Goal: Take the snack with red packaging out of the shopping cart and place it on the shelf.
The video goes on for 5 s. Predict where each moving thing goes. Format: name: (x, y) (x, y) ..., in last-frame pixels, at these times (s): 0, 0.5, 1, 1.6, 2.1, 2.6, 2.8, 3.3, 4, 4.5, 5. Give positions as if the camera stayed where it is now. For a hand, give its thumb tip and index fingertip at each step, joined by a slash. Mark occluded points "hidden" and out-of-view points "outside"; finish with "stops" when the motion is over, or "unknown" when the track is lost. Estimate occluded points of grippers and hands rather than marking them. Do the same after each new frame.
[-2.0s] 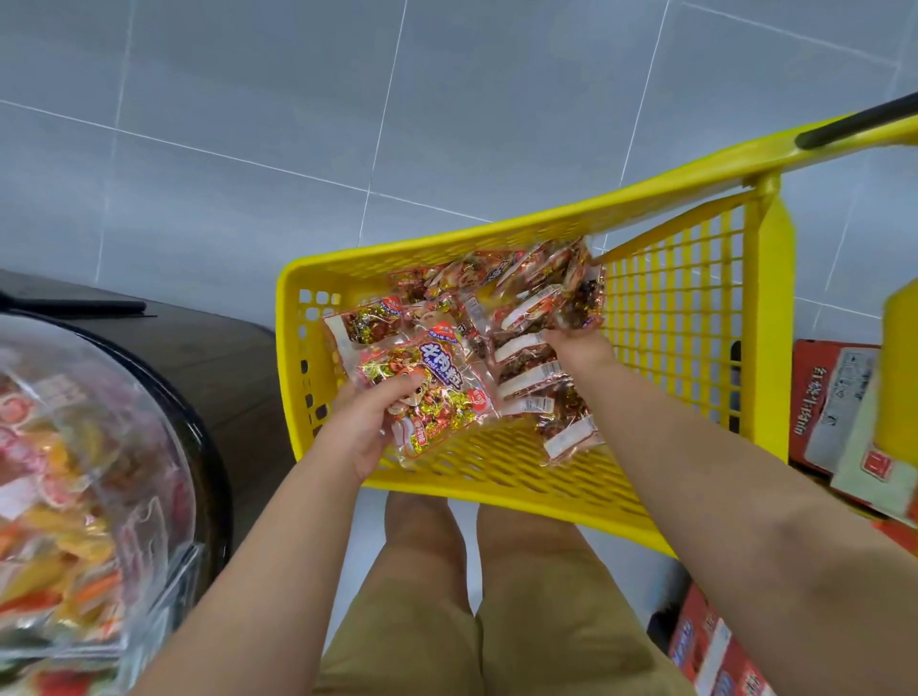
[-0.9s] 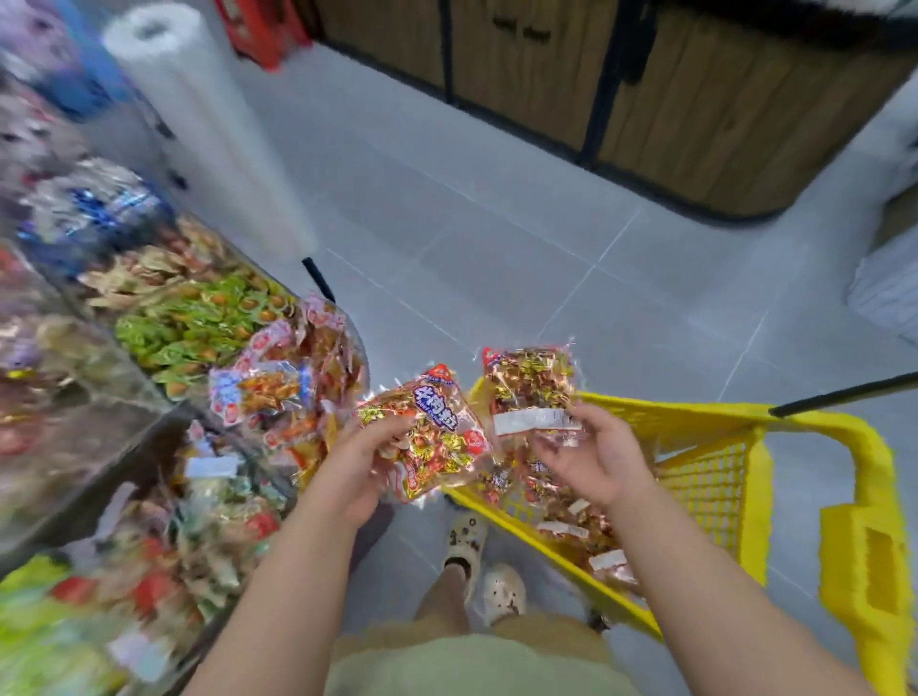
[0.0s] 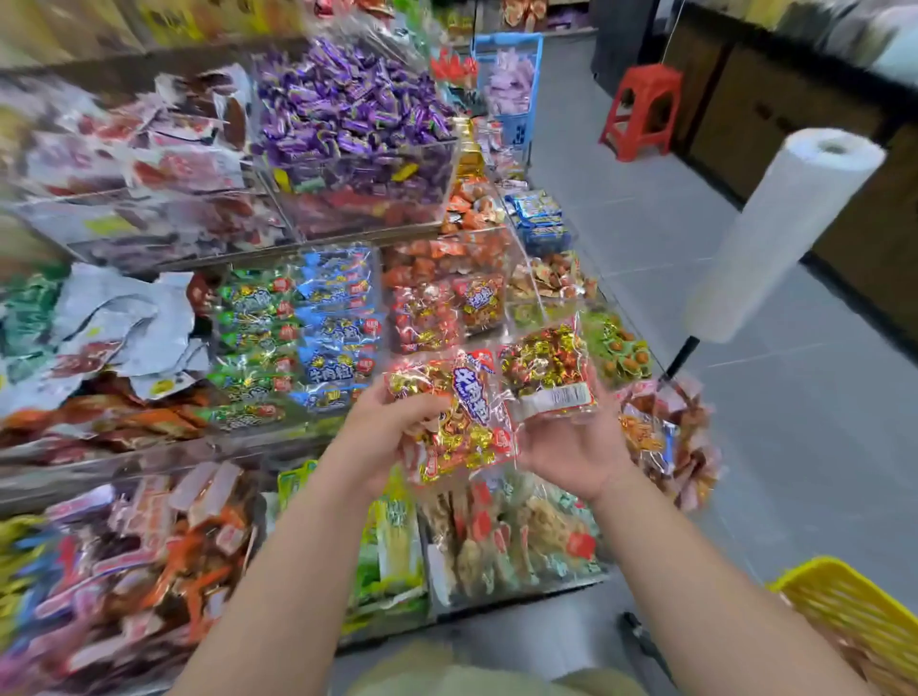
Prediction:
red beef snack packet: (453, 412) (367, 360) (375, 304) (388, 303) (384, 296) (439, 295) (510, 268) (478, 304) (476, 307) hidden hidden
red beef snack packet: hidden hidden hidden hidden hidden (414, 316) (401, 310) (382, 309) (395, 309) (435, 289) (460, 290)
red beef snack packet: (546, 372) (501, 290) (489, 272) (480, 296) (476, 287) (476, 282) stops
left hand: (458, 413)/(435, 393) (358, 350)/(333, 360) (362, 292)/(345, 307) (382, 297)/(368, 295) (375, 285)/(367, 296) (431, 270)/(413, 287) (384, 285)/(379, 286) (367, 289)/(365, 289) (377, 290)/(377, 294) (415, 282)/(424, 288) (456, 277)/(423, 259)
right hand: (581, 358)/(519, 380) (508, 309)/(496, 318) (490, 269)/(501, 266) (482, 310)/(485, 317) (469, 306)/(470, 313) (452, 298)/(467, 283) (509, 267)/(523, 253) (500, 307)/(488, 294) (494, 333)/(470, 287) (479, 280)/(456, 245) (468, 282)/(473, 272)

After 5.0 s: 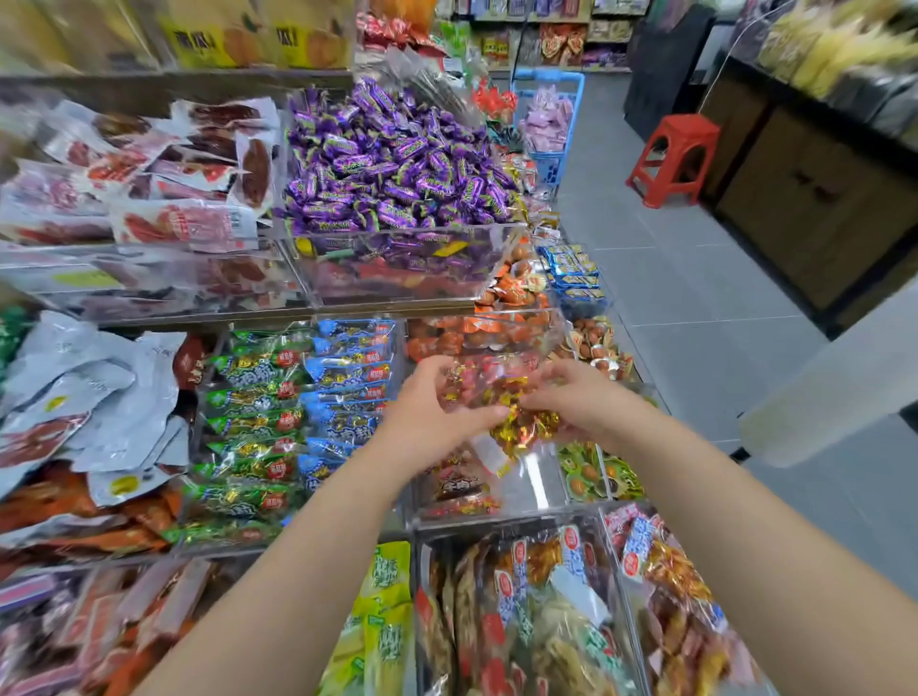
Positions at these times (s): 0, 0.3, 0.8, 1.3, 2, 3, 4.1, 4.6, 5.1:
red beef snack packet: (505, 409) (513, 408) (530, 390) (513, 396) (512, 399) (539, 467) hidden hidden hidden
left hand: (507, 404)/(463, 362) (495, 411)/(495, 376) (461, 396)/(430, 355) (415, 411)/(373, 351) (410, 412)/(373, 357) outside outside outside outside
right hand: (515, 398)/(520, 382) (526, 371)/(518, 394) (530, 402)/(539, 373) (527, 427)/(498, 384) (524, 439)/(498, 376) outside outside outside outside

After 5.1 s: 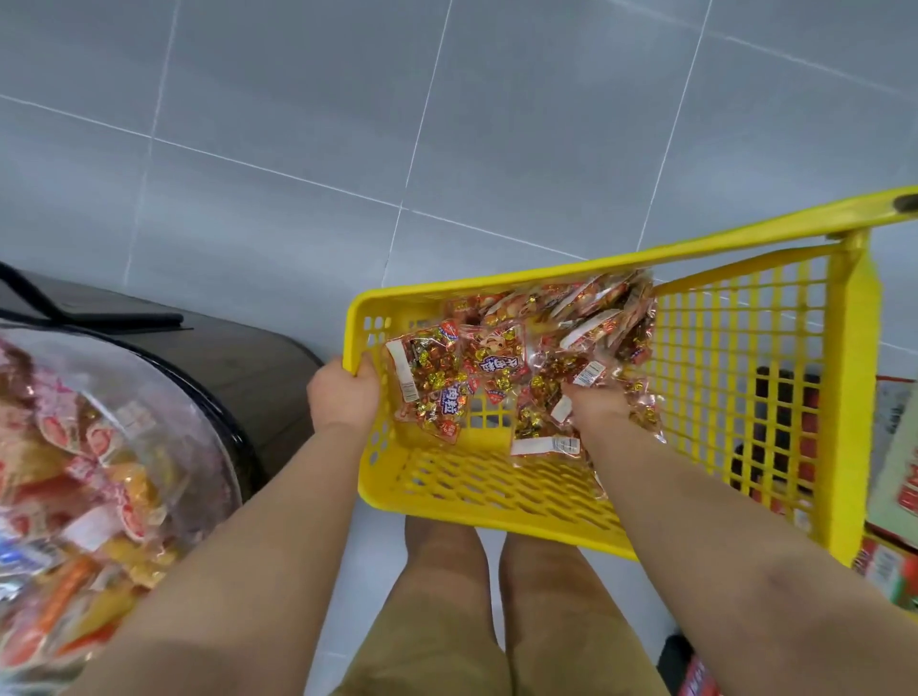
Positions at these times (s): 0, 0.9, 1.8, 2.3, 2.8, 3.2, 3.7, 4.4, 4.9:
red beef snack packet: hidden hidden (544, 390) (488, 400) (476, 413) (469, 432) (368, 571) outside outside
red beef snack packet: (640, 327) (640, 327) (640, 327) (632, 321) (638, 323) (705, 391) (559, 506) outside hidden
left hand: (361, 351)/(367, 378) (541, 408)/(511, 414) (521, 346)/(538, 362) (495, 385)/(473, 372) (485, 396)/(466, 385) (486, 429)/(466, 401) (371, 582)/(357, 527) outside outside
right hand: (562, 379)/(581, 383) (583, 346)/(583, 361) (566, 445)/(547, 396) (620, 346)/(648, 333) (632, 351)/(649, 342) (700, 426)/(720, 396) (600, 525)/(607, 499) outside unknown

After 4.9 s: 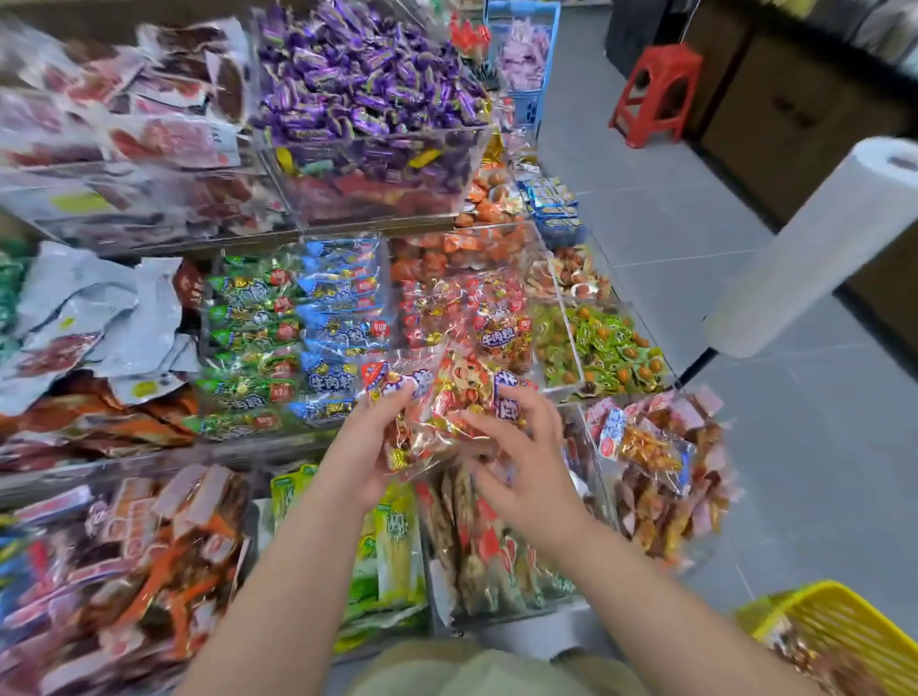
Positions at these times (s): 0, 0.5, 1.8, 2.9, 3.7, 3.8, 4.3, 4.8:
red beef snack packet: (402, 406) (431, 368) (387, 252) (499, 258) (494, 302) (495, 311) (496, 307) (494, 319)
red beef snack packet: hidden hidden hidden (415, 341) (410, 335) (411, 339) (410, 342) (349, 321)
red beef snack packet: (470, 395) (500, 382) (493, 302) hidden (482, 258) stops
left hand: (417, 385)/(419, 393) (439, 360)/(420, 365) (379, 289)/(374, 300) (402, 294)/(367, 305) (397, 287)/(391, 307) (395, 291)/(389, 310) (391, 307)/(393, 313) (318, 286)/(324, 285)
right hand: (466, 460)/(452, 419) (496, 368)/(486, 358) (498, 351)/(469, 297) (515, 302)/(548, 285) (509, 346)/(504, 347) (505, 370)/(498, 365) (515, 353)/(493, 325) (531, 390)/(512, 381)

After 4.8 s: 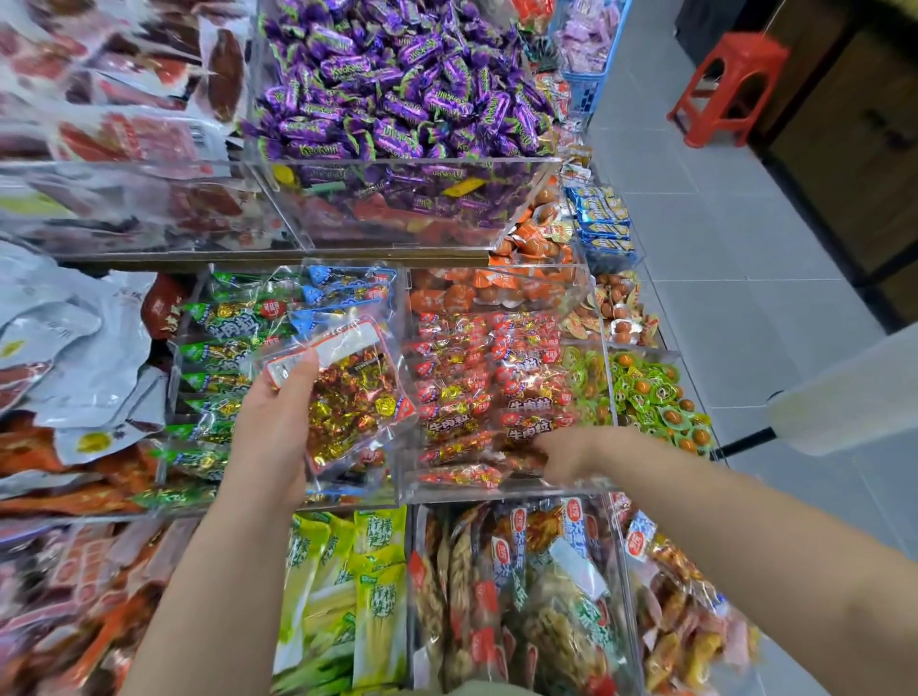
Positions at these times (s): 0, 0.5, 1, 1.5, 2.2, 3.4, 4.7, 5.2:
red beef snack packet: (344, 395) (347, 402) (334, 407) (431, 409) (513, 420) (525, 425) (543, 467) hidden
left hand: (309, 348)/(317, 347) (316, 361)/(322, 359) (302, 366)/(313, 369) (410, 355)/(409, 350) (487, 409)/(486, 409) (417, 398)/(359, 328) (575, 606)/(578, 623) outside
right hand: (556, 474)/(534, 451) (437, 443)/(446, 443) (463, 444)/(450, 430) (480, 373)/(478, 327) (544, 377)/(544, 410) (529, 455)/(500, 387) outside outside

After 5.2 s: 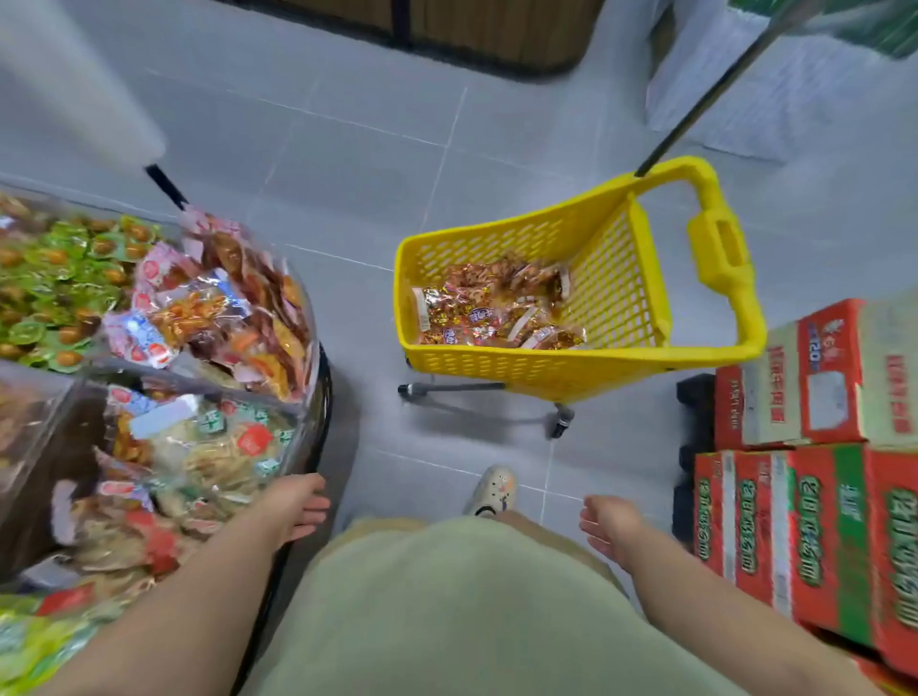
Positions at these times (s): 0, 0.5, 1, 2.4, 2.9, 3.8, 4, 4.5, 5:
red beef snack packet: (438, 309) (438, 309) (438, 309) (471, 289) (432, 309) (459, 296) (456, 302) (439, 309) (435, 290)
red beef snack packet: (480, 316) (480, 316) (480, 316) hidden (475, 307) (479, 296) (476, 302) (456, 309) (454, 290)
red beef snack packet: (554, 283) (554, 283) (554, 283) (554, 283) (554, 283) (554, 283) (561, 277) (548, 302) (558, 292)
left hand: (326, 487)/(329, 492) (409, 398)/(414, 404) (392, 284)/(394, 288) (462, 266)/(445, 250) (437, 295)/(429, 289) (483, 274)/(459, 288) (473, 287)/(463, 291) (458, 298)/(446, 296) (456, 278)/(444, 273)
right hand: (584, 508)/(582, 512) (626, 423)/(628, 422) (567, 308)/(558, 313) (479, 287)/(480, 286) (477, 295)/(496, 284) (512, 262)/(517, 269) (563, 276)/(580, 277) (547, 292)/(549, 298) (571, 295)/(564, 298)

